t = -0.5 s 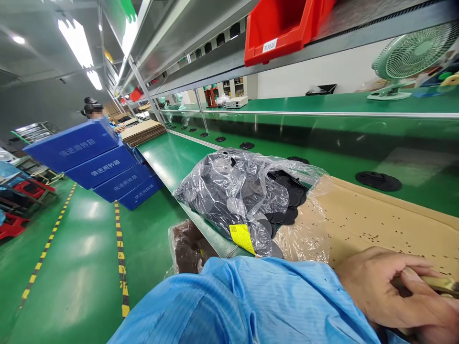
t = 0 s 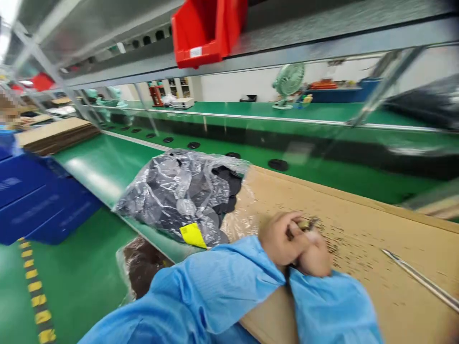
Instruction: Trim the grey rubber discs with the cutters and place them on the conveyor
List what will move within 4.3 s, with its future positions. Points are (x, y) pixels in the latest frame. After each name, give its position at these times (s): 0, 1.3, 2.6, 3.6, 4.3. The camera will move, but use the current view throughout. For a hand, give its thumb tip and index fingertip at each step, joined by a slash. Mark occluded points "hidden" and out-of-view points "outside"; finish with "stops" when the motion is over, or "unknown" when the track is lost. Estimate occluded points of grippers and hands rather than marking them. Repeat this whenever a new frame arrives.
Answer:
small metal cutters with yellowish handles: (306, 225) (306, 228) (307, 230) (306, 230) (318, 232)
left hand: (313, 235)/(305, 213) (305, 233)/(298, 217) (306, 232)/(299, 218) (305, 232)/(299, 218) (298, 228)/(291, 214)
right hand: (288, 221)/(289, 221) (289, 223)/(287, 222) (290, 224)/(288, 223) (289, 224)/(288, 223) (298, 222)/(297, 221)

